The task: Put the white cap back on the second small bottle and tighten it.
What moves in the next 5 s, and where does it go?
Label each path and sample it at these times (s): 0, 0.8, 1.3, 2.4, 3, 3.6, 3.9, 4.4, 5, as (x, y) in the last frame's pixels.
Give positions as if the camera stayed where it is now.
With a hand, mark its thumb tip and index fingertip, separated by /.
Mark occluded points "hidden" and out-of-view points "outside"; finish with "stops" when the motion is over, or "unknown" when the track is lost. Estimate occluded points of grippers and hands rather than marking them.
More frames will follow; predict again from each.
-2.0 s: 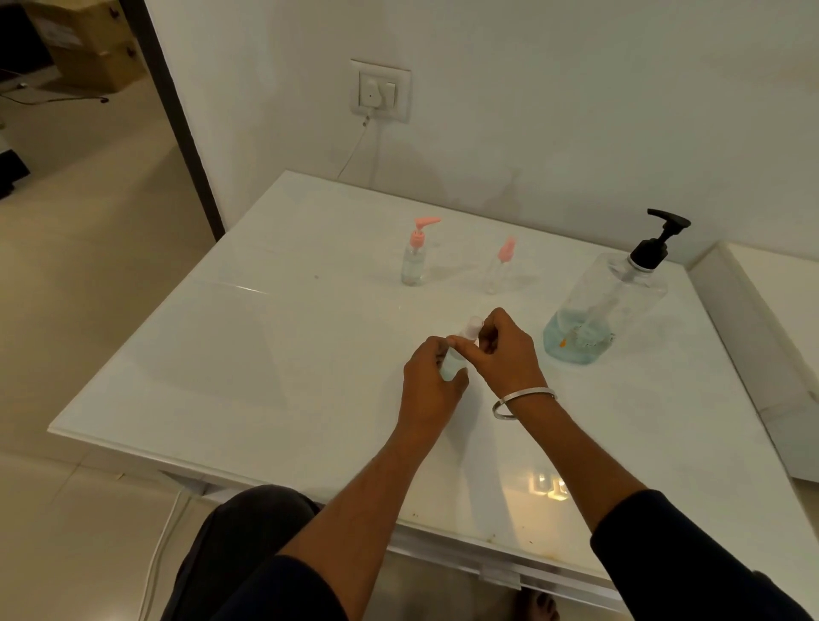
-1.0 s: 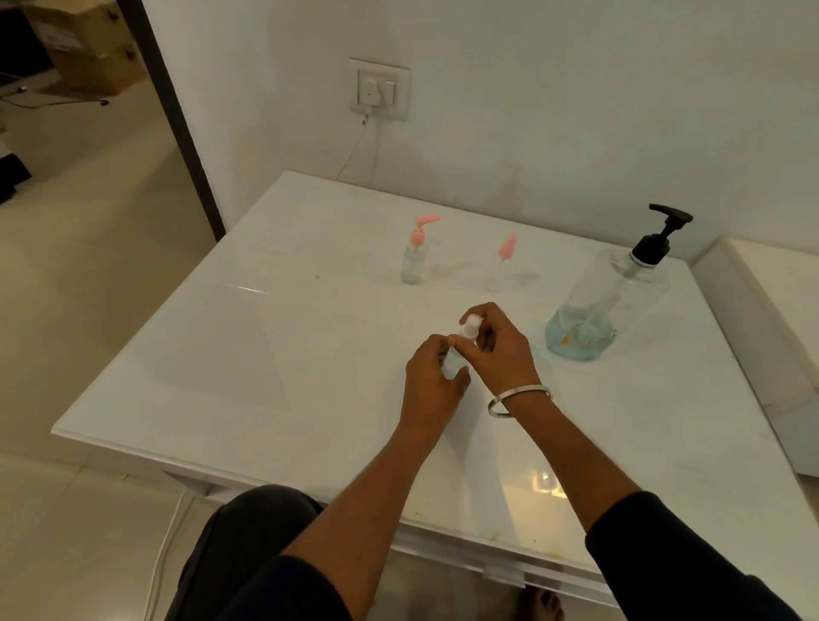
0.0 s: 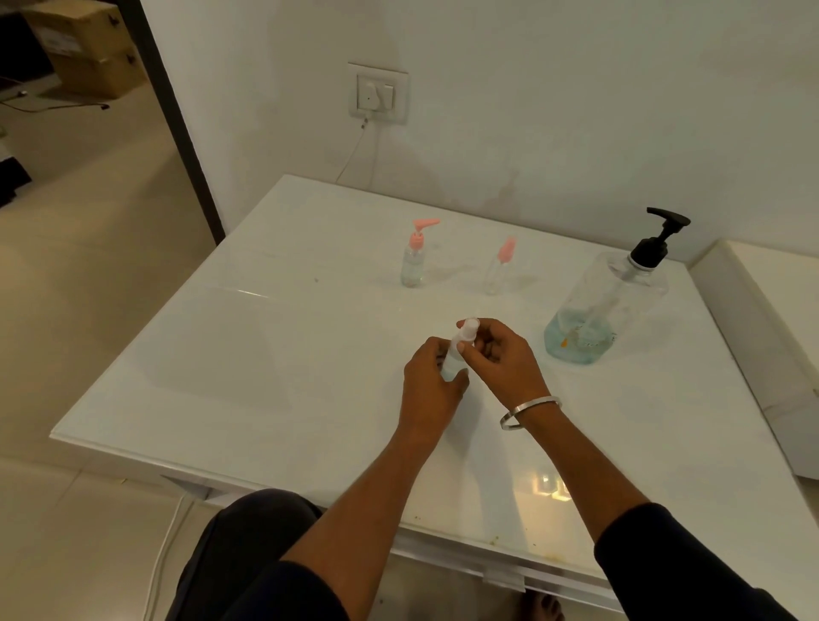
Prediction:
small clear bottle with white cap: (457, 355) (457, 355) (458, 355) (457, 356) (458, 356) (459, 354) (459, 353) (461, 354) (465, 313)
left hand: (468, 368)/(459, 354) (468, 369)/(462, 353) (468, 370)/(460, 356) (470, 367)/(459, 353) (470, 367)/(460, 352) (469, 369)/(460, 353) (469, 367)/(461, 352) (474, 363)/(463, 353) (462, 348)/(444, 321)
right hand: (459, 341)/(461, 324) (452, 338)/(478, 339) (452, 340)/(476, 339) (452, 340)/(474, 331) (456, 341)/(473, 327) (460, 343)/(468, 325) (460, 342)/(469, 327) (462, 340)/(471, 329) (457, 321)/(470, 305)

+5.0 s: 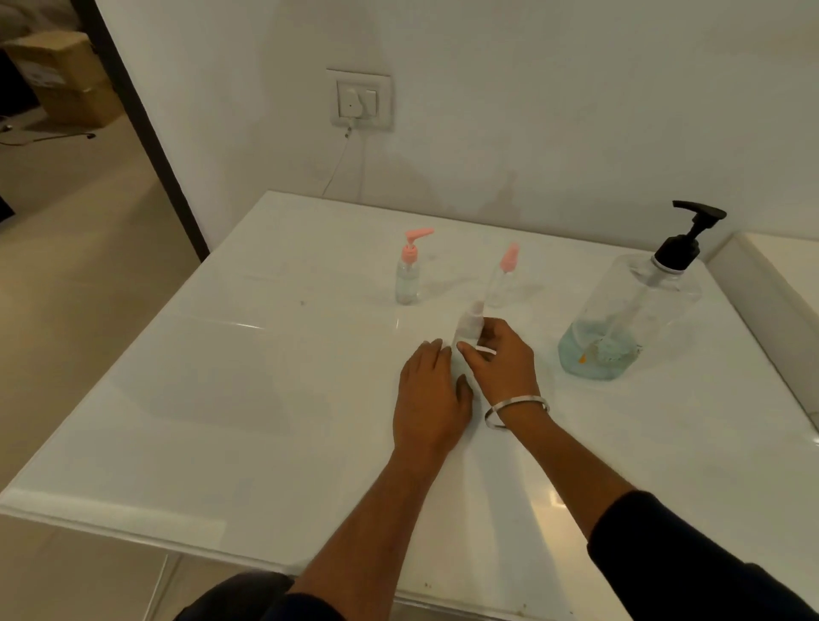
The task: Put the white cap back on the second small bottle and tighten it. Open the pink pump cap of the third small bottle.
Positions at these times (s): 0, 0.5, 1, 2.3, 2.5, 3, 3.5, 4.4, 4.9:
small clear bottle with white cap: (468, 333) (456, 280) stops
small clear bottle: (499, 286) (499, 286) (499, 286) (509, 345) (509, 369) (500, 396) stops
pink spray cap with tube: (509, 259) (509, 259) (509, 259) (521, 316) (520, 341) (512, 364) (511, 365) (516, 370) (516, 372)
left hand: (467, 372)/(445, 341) (475, 349)/(455, 317) (477, 355)/(470, 320) (465, 385)/(468, 352) (463, 401)/(462, 368) (490, 405)/(476, 370) (510, 395)/(499, 368) stops
right hand: (460, 341)/(473, 322) (447, 289)/(460, 279) (496, 309)/(514, 300) (493, 354)/(507, 344) (488, 379)/(503, 368) (483, 400)/(504, 378) (492, 362)/(504, 364) (504, 372)/(497, 358) (497, 383)/(495, 354)

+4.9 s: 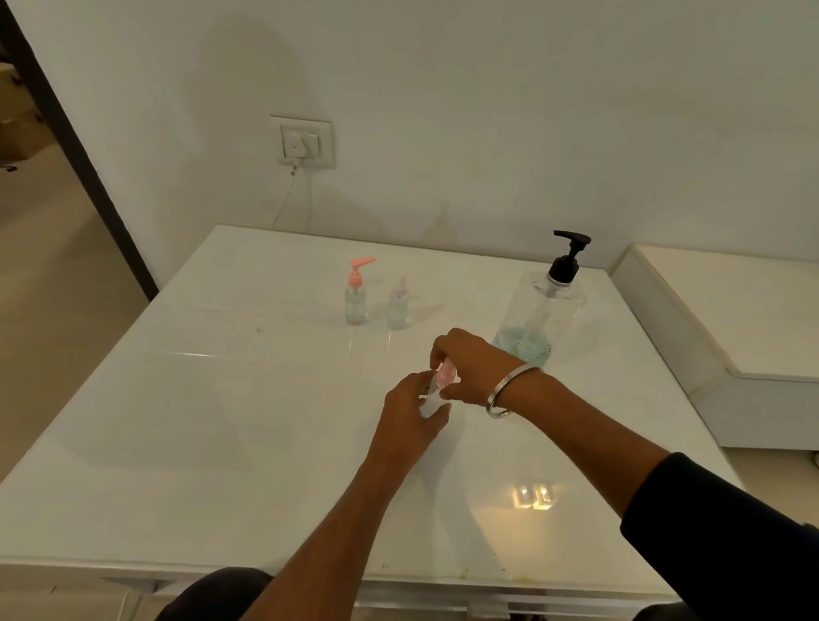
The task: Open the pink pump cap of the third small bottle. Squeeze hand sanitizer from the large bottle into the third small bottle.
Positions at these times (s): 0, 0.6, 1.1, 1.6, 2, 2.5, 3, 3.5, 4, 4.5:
small clear bottle: (433, 398) (432, 397) (432, 398) (436, 393) (434, 392) (409, 379) (414, 385) (446, 369) (524, 279) (525, 254)
pink spray cap with tube: (445, 374) (447, 370) (448, 369) (450, 346) (471, 318) (498, 365) (472, 407) (481, 404) stops
left hand: (450, 399)/(434, 373) (451, 400)/(436, 374) (451, 399)/(435, 373) (448, 400)/(435, 375) (449, 397)/(436, 372) (424, 391)/(416, 362) (429, 394)/(417, 365) (461, 382)/(453, 348) (536, 295)/(529, 259) (534, 270)/(525, 241)
right hand: (434, 386)/(432, 362) (437, 375)/(439, 362) (435, 376)/(441, 362) (443, 352)/(439, 339) (459, 326)/(464, 314) (480, 368)/(491, 357) (456, 406)/(469, 395) (490, 350)/(494, 347) (600, 254)/(593, 257) (602, 207)/(576, 225)

